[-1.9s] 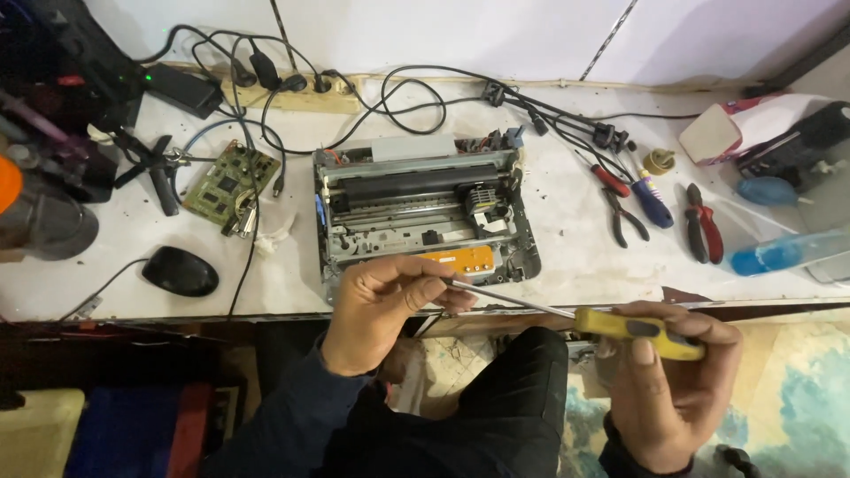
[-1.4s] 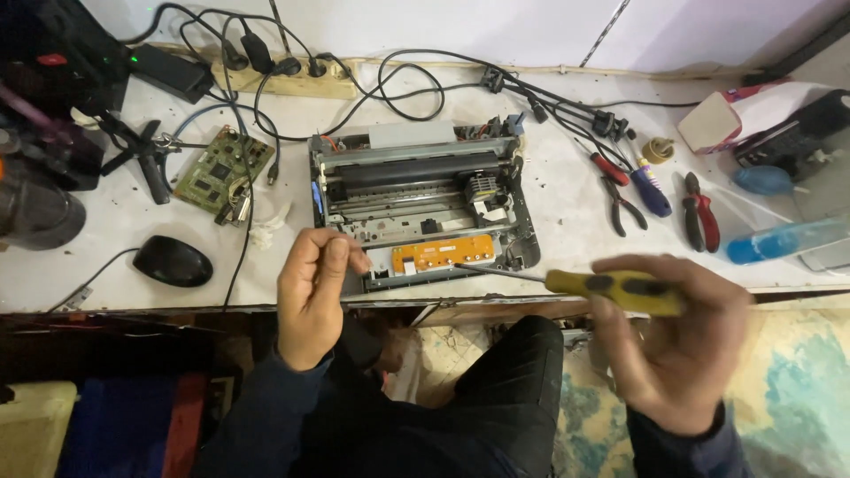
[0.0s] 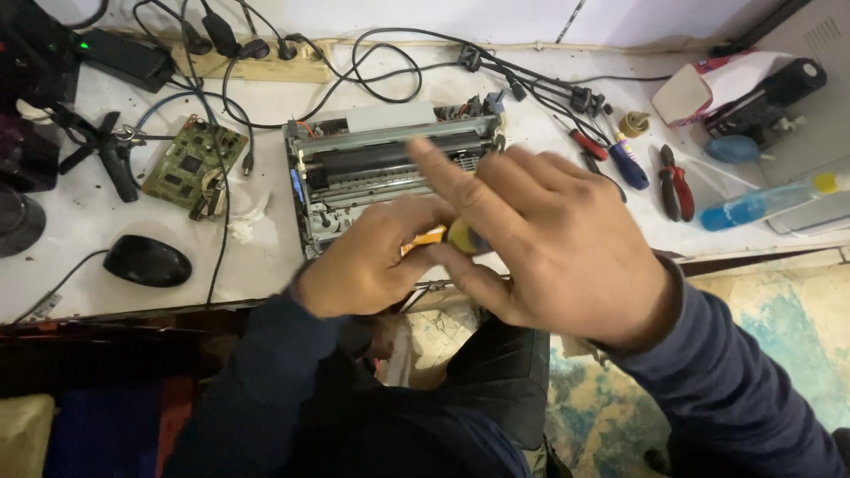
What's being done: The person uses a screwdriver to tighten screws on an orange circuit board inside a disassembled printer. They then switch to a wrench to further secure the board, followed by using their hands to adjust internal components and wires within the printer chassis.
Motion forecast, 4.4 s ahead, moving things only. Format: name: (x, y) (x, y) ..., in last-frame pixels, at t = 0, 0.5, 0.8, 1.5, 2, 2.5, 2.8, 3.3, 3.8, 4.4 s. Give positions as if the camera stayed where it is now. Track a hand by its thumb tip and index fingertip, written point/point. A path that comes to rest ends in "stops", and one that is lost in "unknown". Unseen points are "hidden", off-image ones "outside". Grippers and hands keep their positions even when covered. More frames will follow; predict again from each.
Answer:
yellow-handled screwdriver: (464, 236) (454, 242) (460, 236) (472, 223) (485, 217) (476, 219) (471, 221) stops
left hand: (453, 245)/(469, 224) (452, 254)/(478, 220) (454, 248)/(472, 220) (402, 261)/(393, 241) (407, 264)/(398, 240) (402, 255)/(396, 239) (402, 254)/(395, 248) (404, 263)/(396, 244) (398, 253)/(392, 245) (385, 256)/(394, 237)
right hand: (429, 240)/(424, 146) (438, 236)/(410, 175) (433, 268)/(420, 177) (469, 215)/(467, 176) (460, 212)/(488, 178) (464, 226)/(500, 196) (468, 227)/(499, 201) (469, 230)/(497, 200) (473, 229)/(499, 201) (470, 229)/(493, 205)

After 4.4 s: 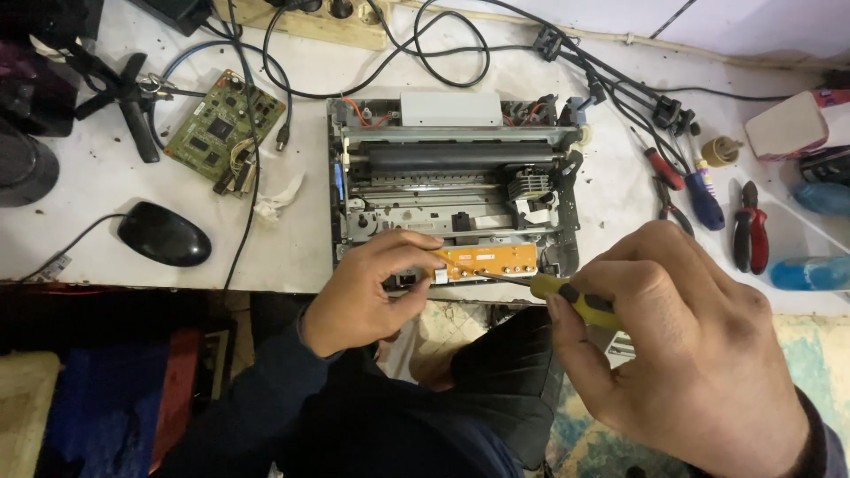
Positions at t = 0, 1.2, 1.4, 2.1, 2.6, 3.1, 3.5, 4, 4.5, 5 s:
yellow-handled screwdriver: (555, 288) (578, 298) (561, 297) (580, 296) (566, 307) (582, 324) (558, 306) (564, 324) (581, 329) (590, 349)
left hand: (430, 282)/(445, 264) (449, 286)/(446, 255) (450, 289)/(447, 257) (446, 287)/(441, 249) (426, 274)/(436, 248) (423, 272)/(435, 254) stops
right hand: (554, 299)/(597, 284) (530, 272)/(587, 277) (515, 291)/(582, 244) (530, 292)/(606, 258) (557, 276)/(617, 273) (534, 300)/(608, 300) (530, 285)/(595, 221) (541, 284)/(601, 287) (529, 283)/(594, 237) (548, 279)/(589, 292)

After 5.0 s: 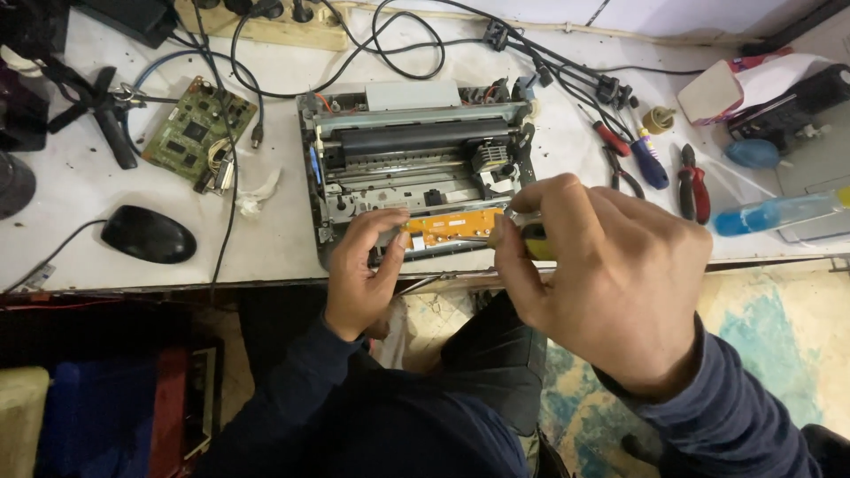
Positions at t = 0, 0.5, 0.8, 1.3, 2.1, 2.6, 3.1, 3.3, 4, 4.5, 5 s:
yellow-handled screwdriver: (531, 239) (629, 215) (562, 215) (551, 214) stops
left hand: (402, 237)/(407, 222) (406, 233)/(412, 217) (410, 234)/(414, 217) (404, 231)/(408, 213) (404, 233)/(409, 217) (403, 231)/(408, 215) (409, 244)/(411, 214) (413, 248)/(411, 216) (408, 243)/(413, 215) (420, 248)/(424, 236) (424, 241)/(419, 235)
right hand: (500, 206)/(535, 213) (644, 238)/(638, 234) (566, 231)/(579, 229) (528, 237)/(536, 234) (423, 247)/(427, 244) (413, 251)/(423, 251) (420, 242)/(428, 249) (419, 243)/(426, 251) (423, 242)/(430, 251) (457, 241)/(456, 232) (463, 236)/(458, 225)

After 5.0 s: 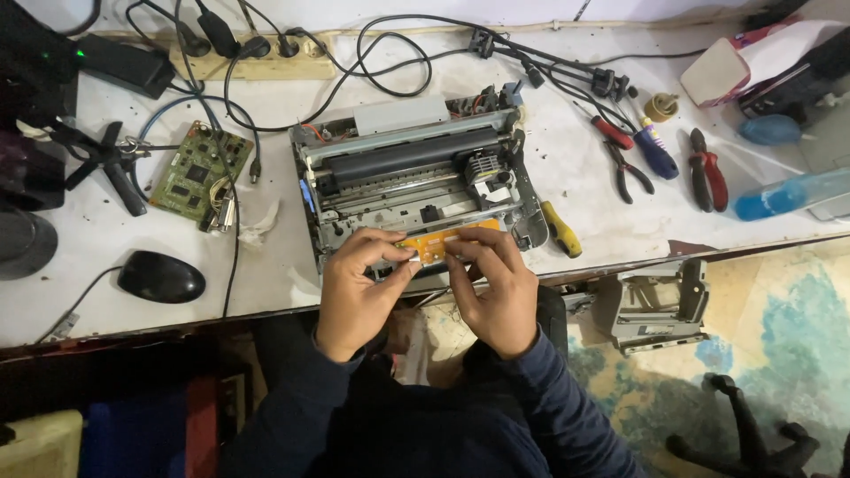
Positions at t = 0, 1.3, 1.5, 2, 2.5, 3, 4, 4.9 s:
blue-handled flathead screwdriver: (647, 143) (647, 143) (647, 143) (647, 143) (647, 143) (650, 144) (662, 231) (500, 270)
right hand: (454, 253)/(447, 243) (468, 252)/(459, 241) (467, 252)/(459, 244) (542, 232)/(542, 223) (628, 214)/(636, 205) (648, 160)/(666, 157) (658, 235)/(661, 223) (519, 275)/(511, 263)

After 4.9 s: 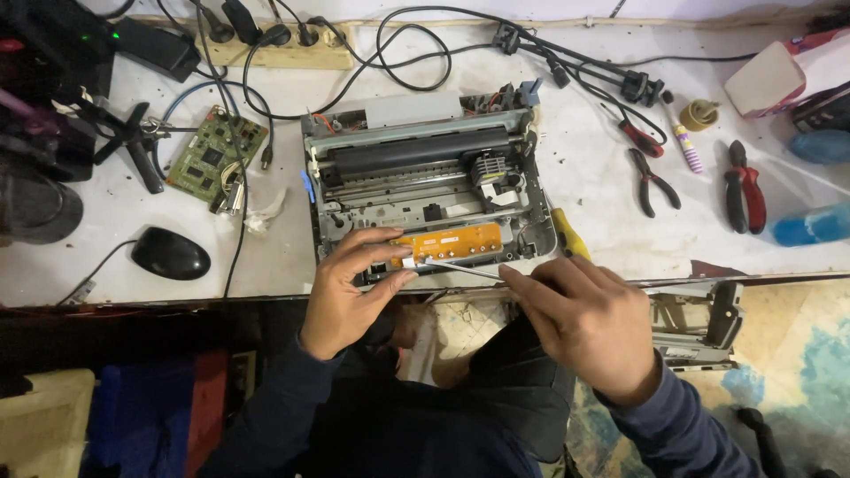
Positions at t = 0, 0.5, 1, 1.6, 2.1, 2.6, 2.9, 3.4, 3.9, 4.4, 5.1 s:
blue-handled flathead screwdriver: (499, 278) (491, 268) (493, 262) (489, 262) (495, 263) (512, 291) (472, 332) (463, 335) (449, 339) (448, 341) (479, 341)
right hand: (514, 285)/(506, 273) (505, 272)/(495, 268) (495, 267)/(494, 265) (493, 265)/(496, 267) (495, 267)/(497, 268) (514, 325)/(507, 284) (462, 369)/(462, 322) (454, 366)/(451, 320) (437, 375)/(444, 325) (434, 372)/(442, 324) (469, 373)/(468, 332)

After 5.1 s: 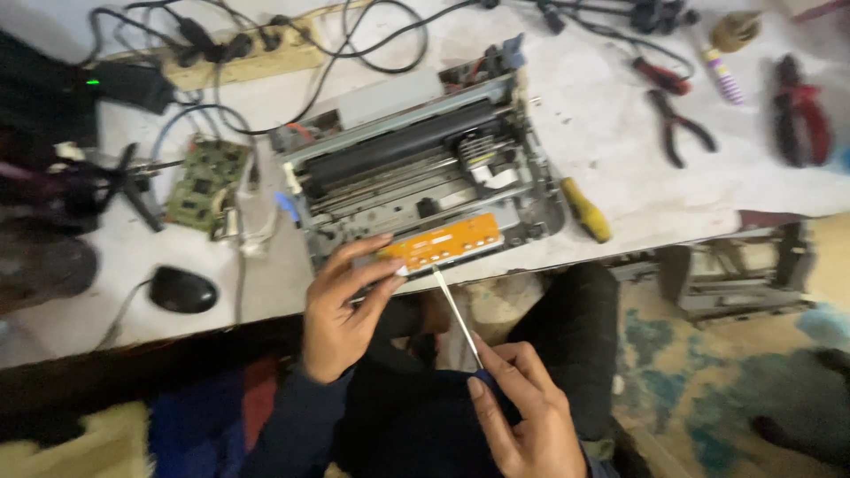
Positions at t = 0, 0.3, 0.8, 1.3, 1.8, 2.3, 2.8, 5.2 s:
blue-handled flathead screwdriver: (475, 356) (562, 338) (693, 284) (641, 287) (623, 281) (613, 282) (655, 268) (768, 153)
left hand: (396, 279)/(400, 261) (406, 282)/(410, 265) (395, 274)/(380, 247) (393, 269)/(382, 241) (393, 266)/(384, 246) (391, 263)/(382, 247) (389, 274)/(380, 239) (348, 382)/(346, 369)
right hand: (475, 385)/(471, 338) (549, 359)/(543, 316) (687, 295)/(700, 278) (639, 299)/(651, 281) (621, 292)/(636, 272) (615, 293)/(626, 279) (650, 279)/(669, 261) (642, 285)/(630, 285)

